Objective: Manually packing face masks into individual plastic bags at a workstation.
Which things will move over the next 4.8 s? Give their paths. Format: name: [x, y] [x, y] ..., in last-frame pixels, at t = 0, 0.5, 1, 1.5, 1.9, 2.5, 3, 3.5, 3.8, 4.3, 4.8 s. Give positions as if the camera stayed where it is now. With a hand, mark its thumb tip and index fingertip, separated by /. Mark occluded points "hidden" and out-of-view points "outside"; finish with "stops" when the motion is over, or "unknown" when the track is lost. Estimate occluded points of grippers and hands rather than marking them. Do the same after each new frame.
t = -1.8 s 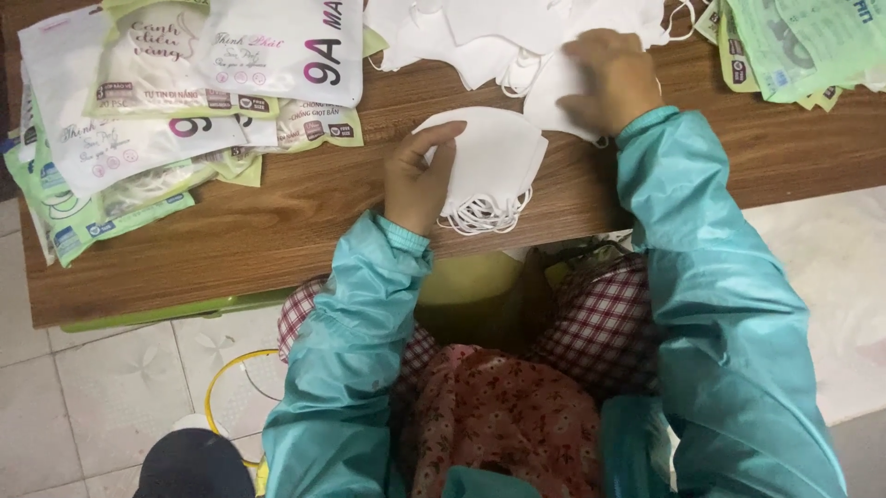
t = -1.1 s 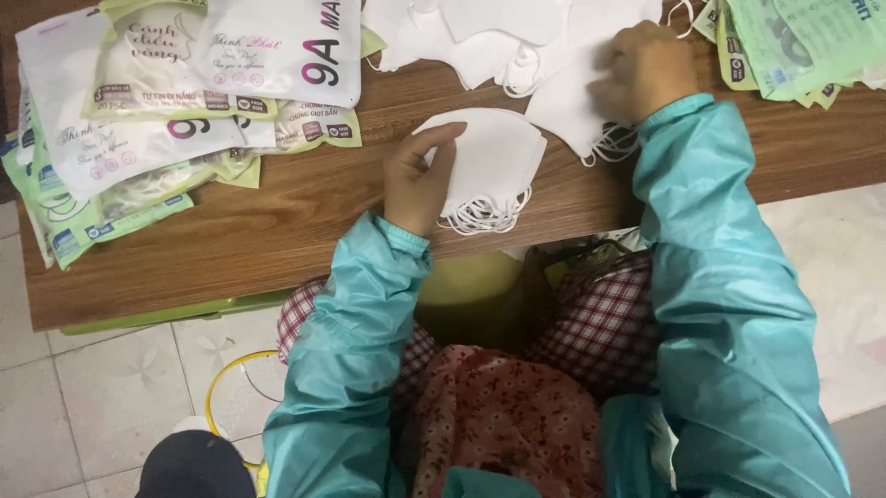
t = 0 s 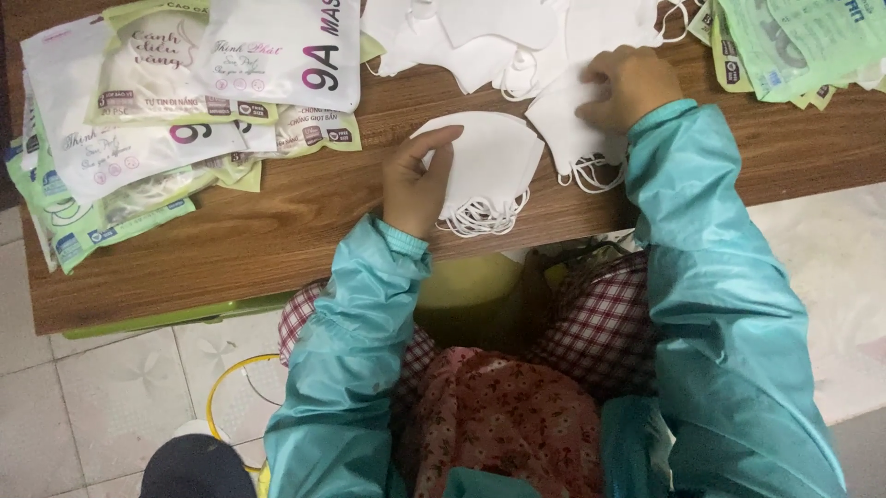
white folded face mask: [579, 122] [585, 113] [521, 152] [488, 152] [488, 156] [488, 156] hidden hidden hidden hidden hidden
white folded face mask: hidden hidden hidden hidden [575, 112] [580, 108] [537, 143] [493, 160] [489, 154] stops
white folded face mask: hidden hidden hidden hidden hidden hidden hidden hidden [567, 106] [574, 108] [602, 80]
left hand: [449, 143]/[458, 130] [448, 144]/[457, 129] [466, 139]/[470, 135] [451, 135]/[459, 122] [442, 134]/[451, 128] [449, 143]/[461, 127] [457, 135]/[461, 120] [462, 142]/[462, 117] [449, 140]/[456, 118] [449, 143]/[459, 128] [454, 133]/[458, 119]
right hand: [582, 113]/[587, 77] [599, 94]/[609, 77] [529, 127]/[528, 102] [507, 130]/[514, 107] [573, 115]/[581, 55] [590, 97]/[591, 85] [543, 125]/[545, 107] [492, 147]/[495, 134] [560, 89]/[563, 68] [578, 112]/[593, 78] [606, 81]/[617, 42]

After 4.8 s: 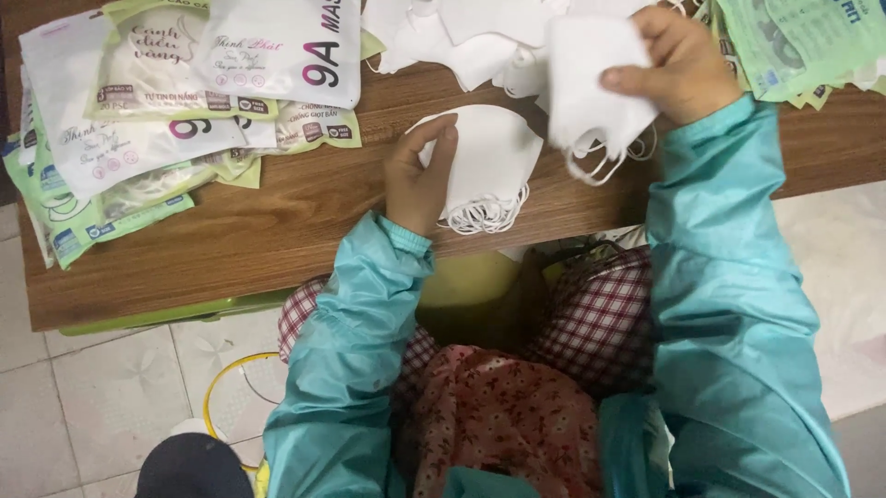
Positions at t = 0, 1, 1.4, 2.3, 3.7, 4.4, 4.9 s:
white folded face mask: [598, 80] [484, 153] [484, 153] hidden hidden hidden hidden
white folded face mask: hidden [578, 104] [577, 105] [505, 149] [489, 154] hidden hidden
white folded face mask: hidden hidden hidden hidden [588, 22] [513, 102] [491, 144]
left hand: [451, 132]/[455, 118] [437, 134]/[414, 86] [440, 138]/[450, 121] [443, 128]/[453, 112] [448, 133]/[457, 118] [431, 116]/[439, 156] [445, 123]/[446, 104]
right hand: [602, 80]/[613, 42] [576, 90]/[583, 62] [583, 107]/[600, 76] [506, 130]/[511, 108] [582, 33]/outside [556, 85]/[567, 36] [532, 126]/[539, 102]

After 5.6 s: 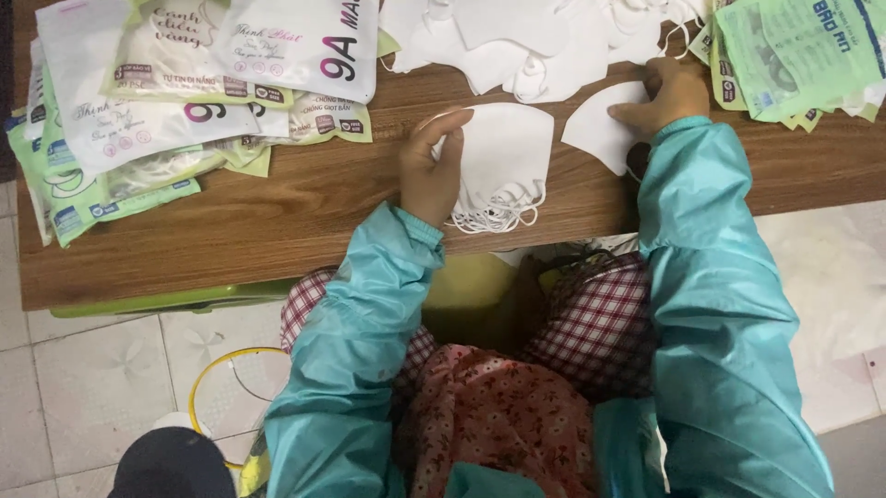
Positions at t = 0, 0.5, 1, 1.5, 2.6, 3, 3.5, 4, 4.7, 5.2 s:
stack of white face masks: [497, 169] [497, 169] [497, 169] [497, 178] [607, 135] [626, 140] stops
white folded face mask: [606, 125] [614, 83] [512, 139] hidden hidden hidden hidden hidden hidden hidden
small stack of white face masks: hidden hidden hidden [435, 115] [489, 160] [489, 169] [496, 188] [510, 180] [526, 156] [534, 148]
white folded face mask: hidden hidden hidden hidden hidden [607, 117] [518, 164] [507, 162] hidden hidden
left hand: [456, 128]/[469, 115] [461, 130]/[470, 113] [469, 121]/[474, 143] [376, 92]/[374, 72] [443, 128]/[425, 84] [452, 136]/[418, 79] [463, 149]/[478, 137] [467, 122]/[482, 114] [484, 108]/[488, 98] [488, 96]/[492, 88]
right hand: [614, 110]/[648, 65] [652, 57]/[659, 53] [543, 115]/[544, 112] [508, 121]/[501, 104] [610, 134]/[628, 84] [636, 91]/[639, 82] [527, 134]/[531, 127] [513, 133]/[522, 123] [595, 133]/[619, 82] [606, 111]/[606, 91]

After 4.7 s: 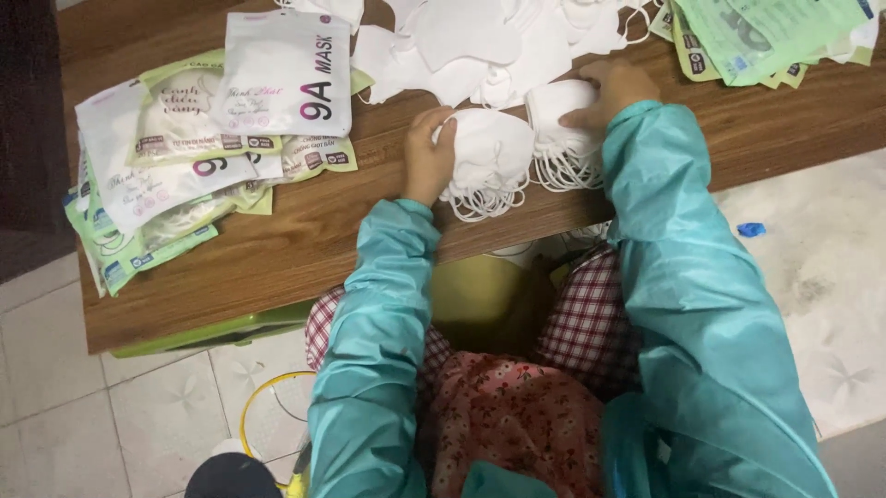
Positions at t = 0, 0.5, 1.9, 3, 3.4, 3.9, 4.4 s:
small stack of white face masks: [487, 158] [490, 149] [445, 180] stops
thin bunch of white face masks: hidden hidden [464, 169] [382, 128] [383, 124] [425, 152] [446, 154]
white folded face mask: hidden hidden hidden [469, 148] [501, 118] [456, 147] hidden
left hand: [451, 120]/[454, 110] [450, 108]/[454, 101] [423, 150]/[428, 131] [349, 123]/[351, 109] [353, 118]/[354, 104] [403, 129]/[404, 113] [413, 135]/[413, 116]
right hand: [563, 124]/[581, 72] [571, 102]/[569, 83] [463, 141]/[464, 135] [476, 154]/[466, 122] [510, 97]/[514, 87] [470, 129]/[472, 119] [459, 137]/[461, 129]

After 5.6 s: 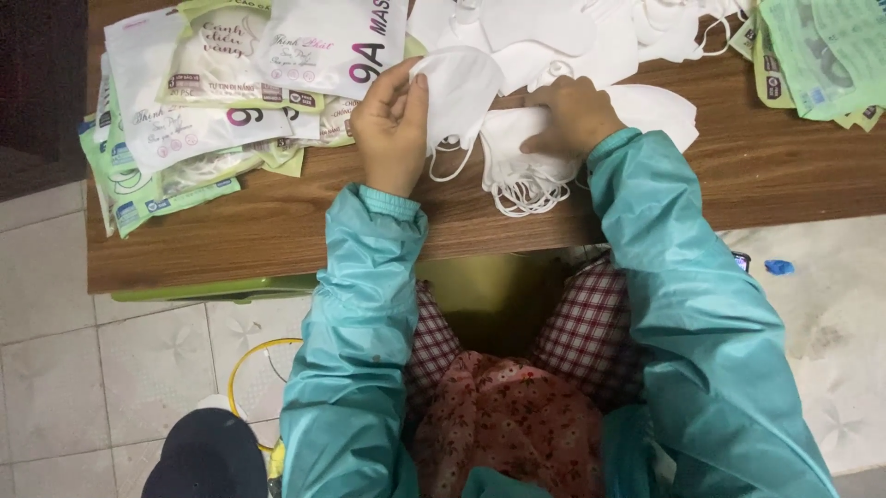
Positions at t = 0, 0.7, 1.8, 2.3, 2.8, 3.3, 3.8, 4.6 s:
thin bunch of white face masks: [457, 97] [467, 105] [483, 111] [458, 96] [459, 98] [464, 100] [501, 135] [459, 96]
white folded face mask: [523, 141] [550, 135] hidden hidden hidden hidden hidden hidden
white folded face mask: hidden hidden hidden [522, 140] [522, 141] [551, 144] [515, 140] hidden
left hand: [423, 82]/[420, 62] [441, 87]/[438, 68] [446, 87]/[447, 64] [422, 80]/[412, 55] [427, 82]/[421, 58] [436, 87]/[434, 63] [470, 103]/[469, 79] [410, 80]/[413, 67]
right hand: [522, 149]/[526, 120] [563, 103]/[569, 91] [523, 88]/[529, 86] [520, 150]/[514, 103] [525, 146]/[525, 107] [555, 137]/[557, 119] [510, 122]/[508, 113] [526, 120]/[528, 109]

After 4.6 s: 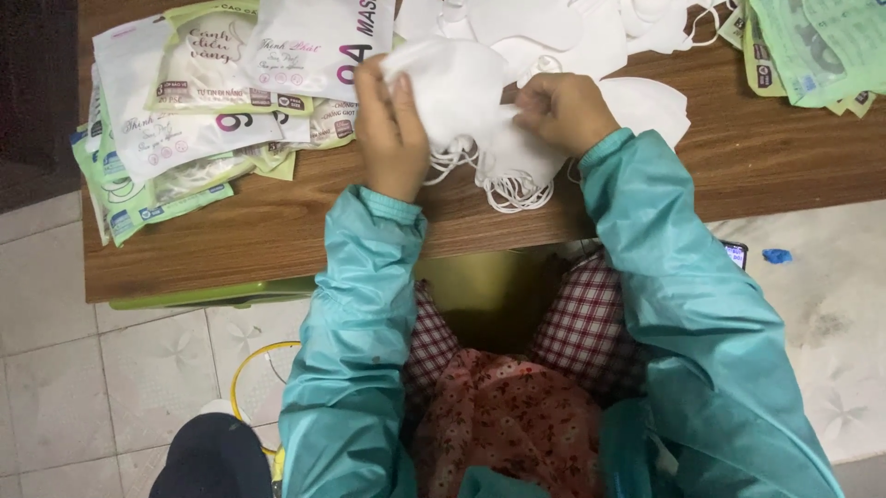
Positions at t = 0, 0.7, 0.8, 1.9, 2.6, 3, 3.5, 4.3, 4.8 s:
small stack of white face masks: [521, 158] [554, 137] [563, 129] [573, 142] stops
thin bunch of white face masks: [448, 94] [463, 108] [469, 113] [497, 137] [473, 138] [497, 144] [497, 138] [467, 117] [463, 112]
left hand: [399, 80]/[401, 67] [431, 95]/[427, 55] [436, 99]/[447, 72] [481, 111]/[489, 118] [467, 100]/[480, 104] [476, 107]/[488, 107] [476, 107]/[482, 107] [436, 101]/[446, 83] [435, 99]/[445, 79]
right hand: [518, 116]/[520, 105] [563, 128]/[578, 87] [587, 112]/[590, 79] [509, 104]/[512, 83] [549, 65]/[553, 58] [520, 96]/[524, 93] [501, 95]/[506, 81] [550, 92]/[558, 73] [547, 128]/[567, 85]

